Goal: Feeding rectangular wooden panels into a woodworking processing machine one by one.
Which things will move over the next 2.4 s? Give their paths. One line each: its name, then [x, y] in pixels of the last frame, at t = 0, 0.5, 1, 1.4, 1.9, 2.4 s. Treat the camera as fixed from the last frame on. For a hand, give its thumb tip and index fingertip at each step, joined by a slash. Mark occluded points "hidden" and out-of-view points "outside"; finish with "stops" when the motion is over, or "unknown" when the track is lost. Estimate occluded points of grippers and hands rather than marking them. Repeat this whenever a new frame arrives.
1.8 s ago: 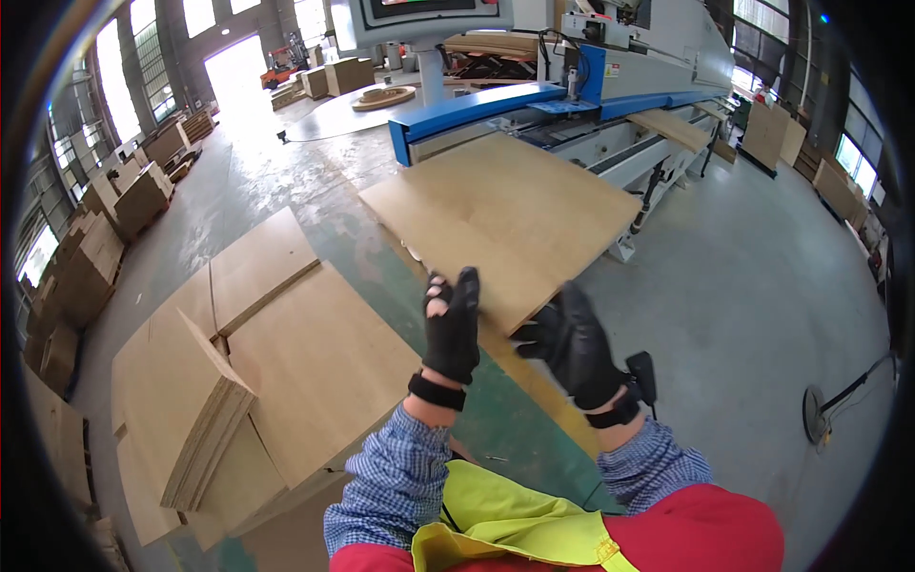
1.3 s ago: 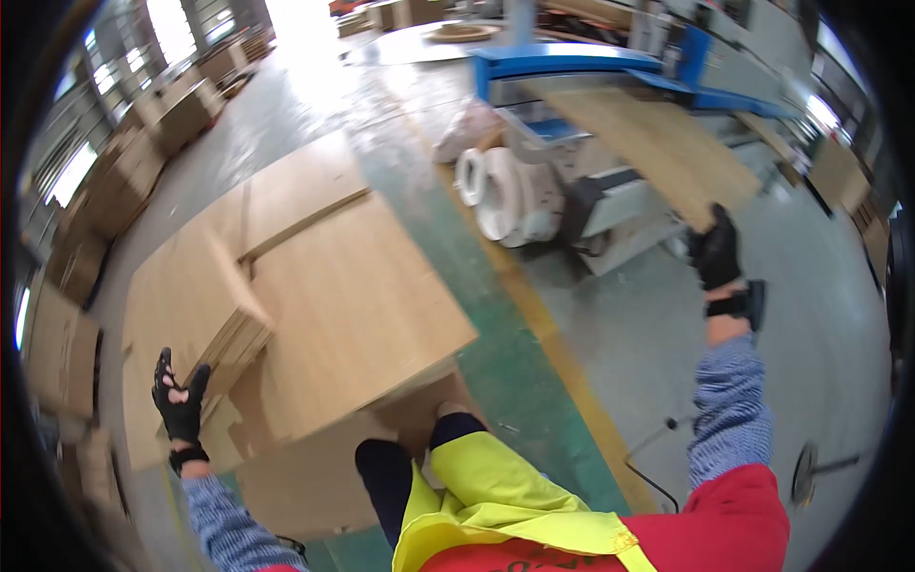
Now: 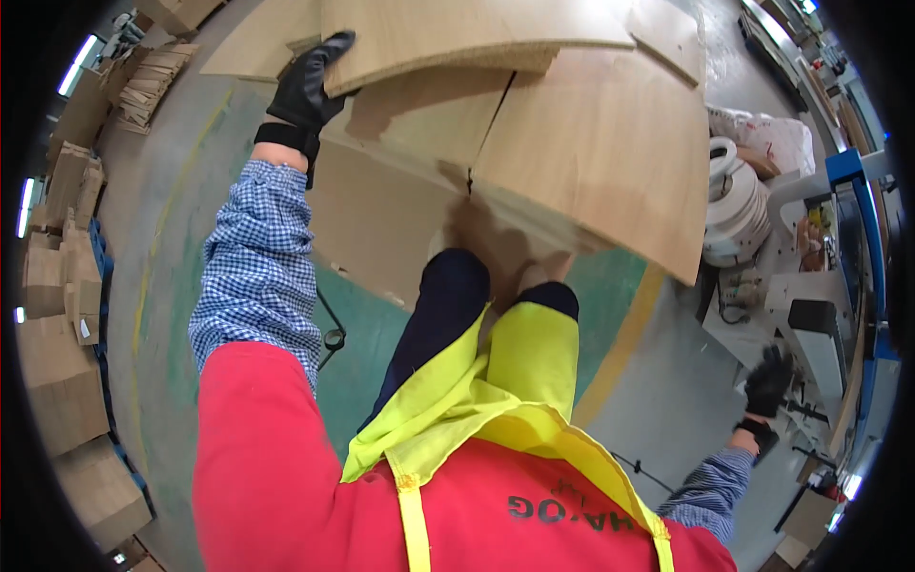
rectangular wooden panel: [465, 26] [637, 181] [833, 313] [844, 345] [842, 352] [845, 365]
left hand: [337, 51]/[352, 37] [423, 267]/[424, 217] [789, 320]/[798, 300] [679, 179]/[698, 164] [363, 50]/[332, 11] [361, 51]/[324, 12]
right hand: [773, 363]/[775, 348] [651, 320]/[653, 285] [811, 412]/[816, 384] [824, 410]/[822, 385] [820, 426]/[812, 409] [812, 424]/[822, 430]

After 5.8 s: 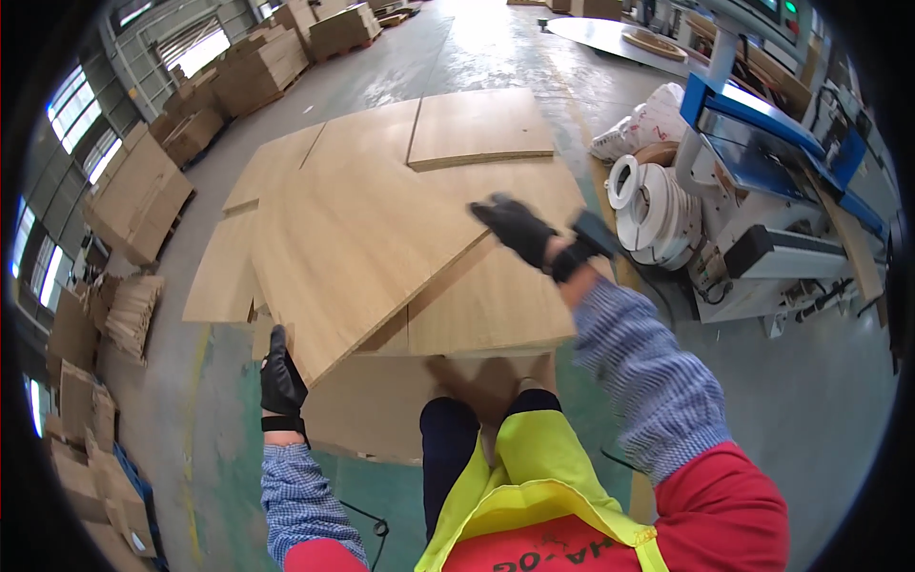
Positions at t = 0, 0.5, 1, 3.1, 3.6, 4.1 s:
rectangular wooden panel: [357, 243] [664, 298] [773, 221] [880, 253] stops
rectangular wooden panel: hidden [346, 224] [346, 224] [526, 342] [768, 240] [800, 221]
left hand: [274, 331]/[296, 325] [417, 347]/[430, 336] [717, 288]/[723, 271] [332, 397]/[341, 388] [684, 273]/[696, 257] [356, 292]/[323, 247]
right hand: [473, 228]/[483, 217] [716, 344]/[703, 332] [775, 304]/[754, 287] [627, 382]/[613, 360] [771, 329]/[736, 307] [821, 295]/[808, 289]

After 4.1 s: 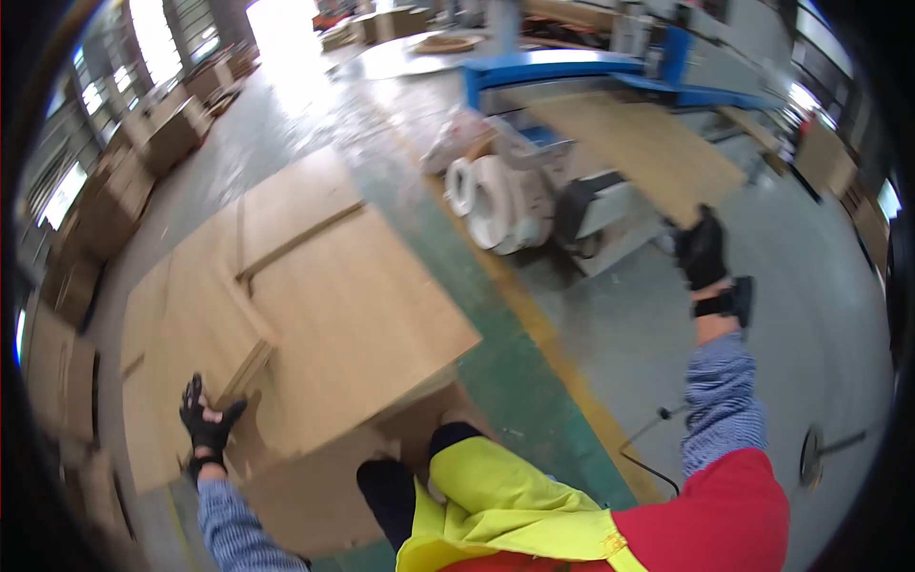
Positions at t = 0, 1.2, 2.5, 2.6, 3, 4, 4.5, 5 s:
rectangular wooden panel: [643, 147] [751, 134] [751, 134] [751, 134] [751, 134] hidden hidden hidden
rectangular wooden panel: [212, 329] [233, 380] [635, 166] [622, 162] [641, 148] [668, 149] stops
rectangular wooden panel: hidden hidden [203, 354] [203, 354] [201, 358] [223, 387] [324, 445] [575, 188]
left hand: [241, 408]/[198, 377] [231, 494]/[213, 472] [303, 363]/[271, 323] [283, 377]/[248, 339] [234, 405]/[202, 380] [237, 487]/[223, 467] [282, 528]/[270, 507] [527, 269]/[530, 263]
right hand: [698, 208]/[680, 209] [590, 243]/[585, 253] [680, 227]/[656, 228] [684, 224]/[663, 227] [717, 201]/[702, 216] [557, 267]/[543, 276] [476, 428]/[457, 419] [646, 284]/[597, 287]

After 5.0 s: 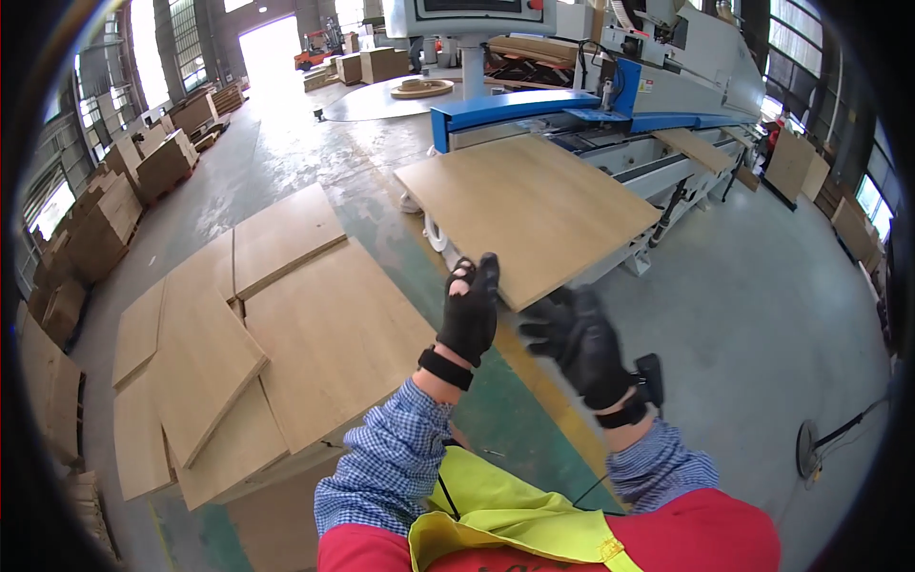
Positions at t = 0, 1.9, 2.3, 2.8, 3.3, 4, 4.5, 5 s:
rectangular wooden panel: [526, 207] [690, 144] [690, 144] [690, 144] [690, 144] hidden hidden hidden
rectangular wooden panel: [203, 365] [241, 413] [310, 446] [507, 215] [585, 170] [600, 164] [614, 156] [614, 156]
rectangular wooden panel: hidden hidden [204, 368] [204, 368] [204, 368] [204, 368] [235, 421] [336, 454]
left hand: [487, 277]/[490, 272] [254, 526]/[232, 507] [270, 552]/[256, 537] [462, 291]/[466, 277] [259, 391]/[219, 370] [243, 474]/[212, 467] [252, 522]/[223, 501] [297, 555]/[294, 544]
right hand: [589, 280]/[547, 287] [498, 305]/[489, 327] [425, 422]/[410, 421] [625, 268]/[576, 261] [644, 222]/[628, 224] [663, 212]/[652, 213] [621, 229]/[612, 231] [452, 469]/[433, 452]

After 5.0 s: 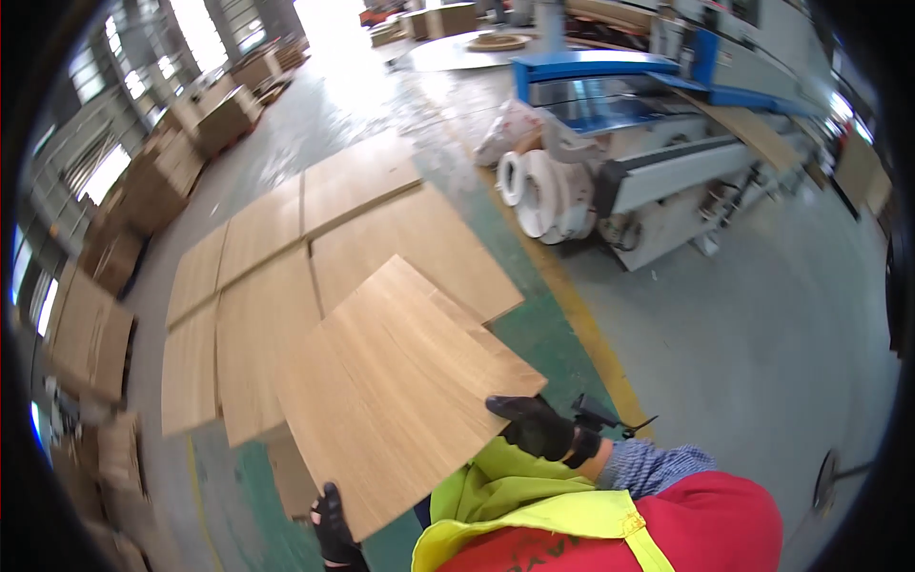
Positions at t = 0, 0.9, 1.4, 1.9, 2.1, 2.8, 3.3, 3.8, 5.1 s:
rectangular wooden panel: [400, 389] [681, 146] hidden hidden hidden [795, 127] [795, 127] [795, 127] hidden
rectangular wooden panel: [429, 246] [429, 246] [429, 246] [429, 246] [439, 296] [507, 323] [607, 169] [676, 143] [790, 133]
left hand: [336, 491]/[335, 480] [499, 316]/[475, 271] [409, 365]/[420, 318] [425, 377]/[445, 329] [434, 382]/[445, 337] [397, 429]/[398, 411] [577, 225]/[580, 231] [386, 451]/[392, 445] outside
right hand: [513, 418]/[498, 399] [714, 199]/[700, 192] [746, 197]/[751, 184] unknown

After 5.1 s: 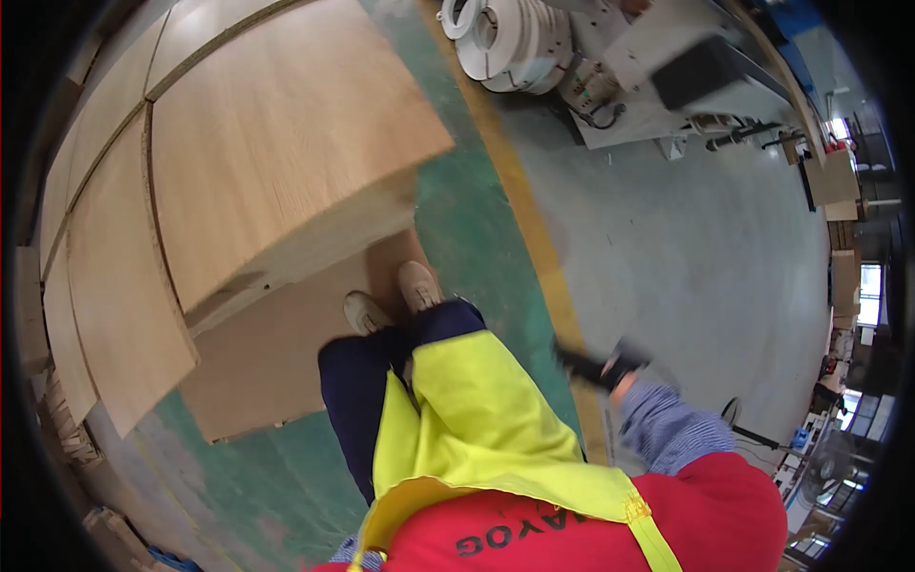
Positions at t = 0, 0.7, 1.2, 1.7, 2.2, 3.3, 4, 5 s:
rectangular wooden panel: [279, 150] [279, 150] [278, 154] [660, 234] hidden [871, 157] stops
rectangular wooden panel: hidden hidden hidden [239, 129] [239, 129] [354, 194] [619, 114] [761, 64]
left hand: [426, 534]/[421, 522] [404, 450]/[400, 438] [233, 382]/[252, 353] [368, 365]/[338, 314] [597, 173]/[603, 113] [352, 313]/[290, 281] [404, 272]/[401, 196] [181, 368]/[148, 332]
right hand: [586, 302]/[574, 299] [522, 273]/[510, 271] [461, 163]/[447, 186] [790, 291]/[748, 294] [798, 206]/[754, 161] [543, 198]/[513, 199] [835, 209]/[824, 164] [768, 156]/[774, 148]

